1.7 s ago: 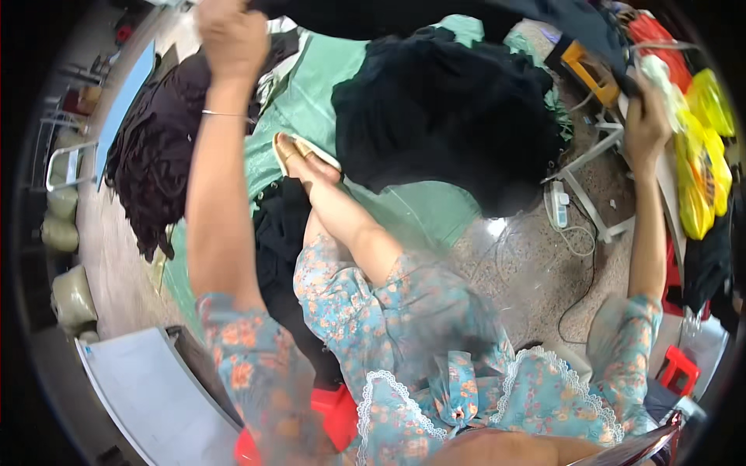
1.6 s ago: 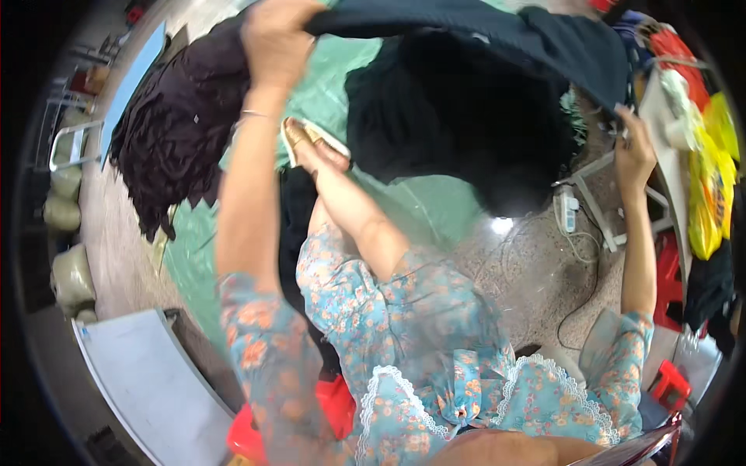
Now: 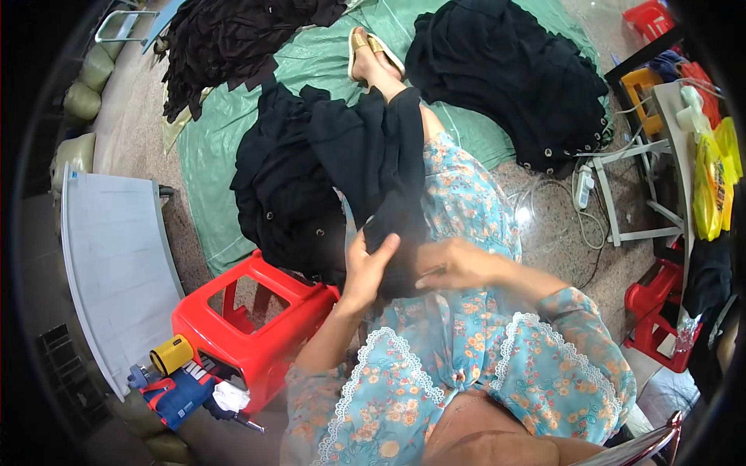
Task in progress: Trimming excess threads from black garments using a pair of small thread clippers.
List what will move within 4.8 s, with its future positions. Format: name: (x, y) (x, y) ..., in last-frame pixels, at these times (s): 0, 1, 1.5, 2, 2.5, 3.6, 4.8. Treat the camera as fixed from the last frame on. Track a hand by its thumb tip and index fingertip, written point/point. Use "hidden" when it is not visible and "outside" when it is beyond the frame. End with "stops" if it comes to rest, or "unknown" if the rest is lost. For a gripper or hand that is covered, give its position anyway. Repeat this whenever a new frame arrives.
black garment with metal buttons: (375, 163) (360, 71) (387, 153) (394, 153) stops
small metal thread clippers: (431, 271) (484, 226) (504, 207) (414, 218) (404, 224) (386, 217) (361, 228)
left hand: (395, 236)/(394, 222) (154, 172)/(145, 147) (327, 238)/(330, 229) (376, 225)/(371, 204) (367, 229)/(357, 212) (356, 233)/(352, 230) (352, 227)/(354, 232)
right hand: (424, 285)/(423, 274) (633, 33)/(635, 22) (508, 208)/(491, 182) (405, 216)/(397, 210) (401, 223)/(393, 218) (385, 218)/(384, 215) (372, 235)/(372, 228)

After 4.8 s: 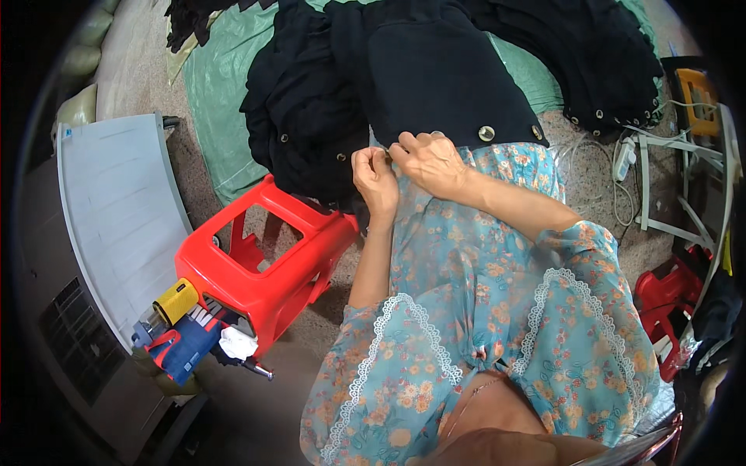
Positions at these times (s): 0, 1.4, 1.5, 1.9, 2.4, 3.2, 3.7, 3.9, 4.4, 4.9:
small metal thread clippers: (390, 154) (442, 130) (464, 110) (463, 112) (449, 127) (430, 148) (422, 146) (456, 113) (520, 111) (489, 123)
left hand: (378, 151)/(381, 156) (433, 145)/(430, 149) (454, 182)/(443, 182) (435, 148)/(431, 134) (414, 151)/(411, 142) (405, 142)/(404, 143) (409, 139)/(408, 143) (412, 138)/(407, 150) (480, 147)/(473, 124) (474, 140)/(464, 132)
right hand: (402, 163)/(403, 155) (448, 137)/(450, 130) (465, 117)/(470, 110) (467, 115)/(470, 109) (448, 130)/(453, 123) (435, 154)/(439, 144) (436, 158)/(437, 152) (461, 122)/(468, 116) (520, 113)/(516, 111) (489, 127)/(495, 118)

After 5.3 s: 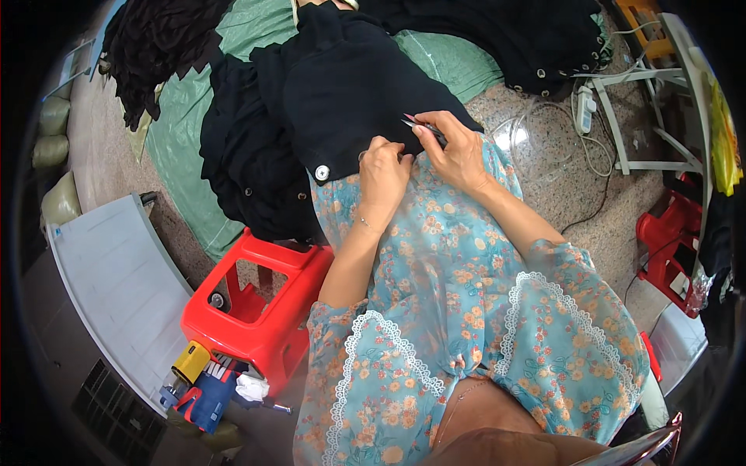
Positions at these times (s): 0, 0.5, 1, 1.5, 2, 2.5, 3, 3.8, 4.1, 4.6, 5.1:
small metal thread clippers: (418, 125) (402, 136) (393, 151) (477, 105) (468, 109) (436, 117) (432, 120) (440, 119) (421, 138) (418, 142) (431, 132)
left hand: (407, 156)/(401, 149) (390, 154)/(389, 153) (383, 148)/(381, 152) (387, 132)/(381, 128) (448, 139)/(438, 126) (421, 151)/(412, 145) (413, 149)/(412, 142) (406, 138)/(406, 138) (400, 134)/(401, 138) (402, 132)/(405, 136) (404, 131)/(405, 133)
right hand: (418, 129)/(423, 119) (409, 143)/(413, 131) (407, 160)/(409, 155) (477, 101)/(473, 103) (468, 107)/(463, 107) (437, 122)/(443, 116) (431, 125)/(437, 118) (440, 121)/(444, 116) (428, 145)/(433, 136) (431, 155)/(436, 152) (434, 145)/(440, 143)

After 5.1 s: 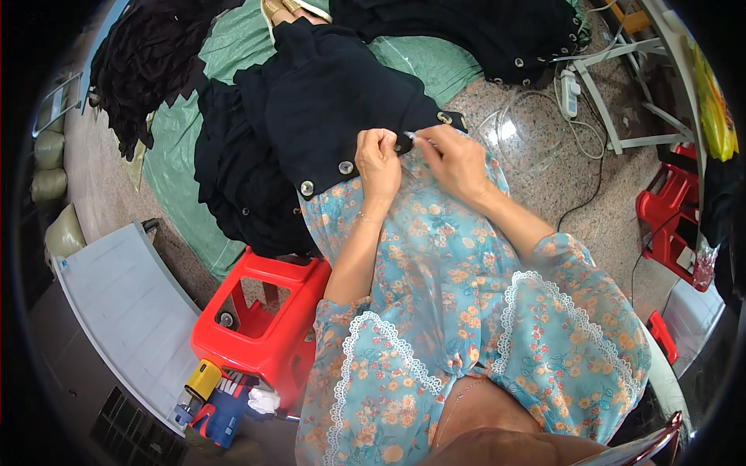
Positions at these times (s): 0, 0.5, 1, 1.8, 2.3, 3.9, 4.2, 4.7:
small metal thread clippers: (413, 136) (418, 135) (411, 145) (410, 139) (403, 140) (433, 126) (417, 137) (424, 127)
left hand: (387, 137)/(389, 139) (398, 136)/(397, 138) (377, 135)/(378, 135) (391, 132)/(389, 135) (390, 130)/(388, 135) (405, 135)/(401, 134) (392, 127)/(395, 130) (401, 146)/(400, 153)
right hand: (417, 148)/(423, 145) (424, 143)/(427, 135) (419, 155)/(422, 146) (417, 149)/(421, 140) (411, 151)/(420, 150) (427, 128)/(428, 118) (420, 141)/(428, 134) (428, 133)/(435, 131)

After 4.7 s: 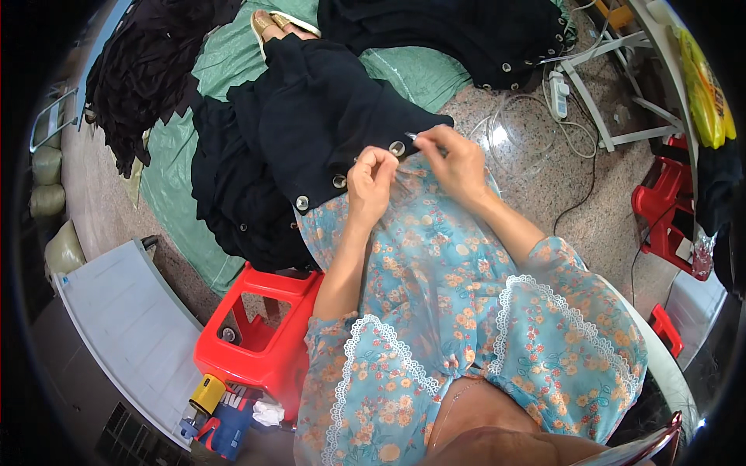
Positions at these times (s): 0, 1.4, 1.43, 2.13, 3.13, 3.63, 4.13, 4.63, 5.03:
small metal thread clippers: (414, 137) (392, 145) (392, 145) (386, 163) (388, 164) (390, 160) (419, 144) (436, 141) (393, 161)
left hand: (392, 158)/(392, 164) (384, 166)/(380, 162) (383, 166)/(380, 163) (373, 159)/(372, 163) (378, 159)/(378, 161) (379, 158)/(378, 161) (368, 150)/(369, 160) (392, 162)/(384, 149) (389, 167)/(381, 151)
right hand: (418, 143)/(425, 141) (391, 148)/(399, 143) (391, 148)/(399, 143) (397, 170)/(402, 166) (399, 168)/(406, 166) (398, 164)/(405, 163) (421, 150)/(426, 144) (432, 148)/(439, 142) (400, 169)/(410, 165)

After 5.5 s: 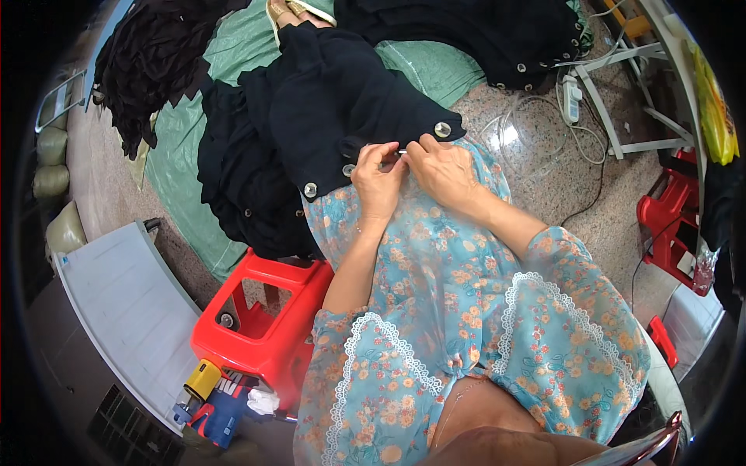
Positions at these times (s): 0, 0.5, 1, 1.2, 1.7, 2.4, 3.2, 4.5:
small metal thread clippers: (402, 151) (421, 139) (453, 121) (465, 115) (475, 120) (471, 118) (465, 116) (426, 145)
left hand: (404, 159)/(396, 144) (406, 160)/(394, 147) (447, 129)/(446, 109) (447, 148)/(448, 118) (431, 117)/(430, 120) (453, 153)/(436, 167) (432, 146)/(423, 133) (410, 131)/(408, 134)
right hand: (410, 159)/(418, 158) (426, 143)/(434, 143) (481, 108)/(475, 119) (455, 114)/(460, 131) (472, 118)/(470, 116) (471, 115)/(468, 126) (450, 114)/(450, 127) (432, 155)/(439, 148)

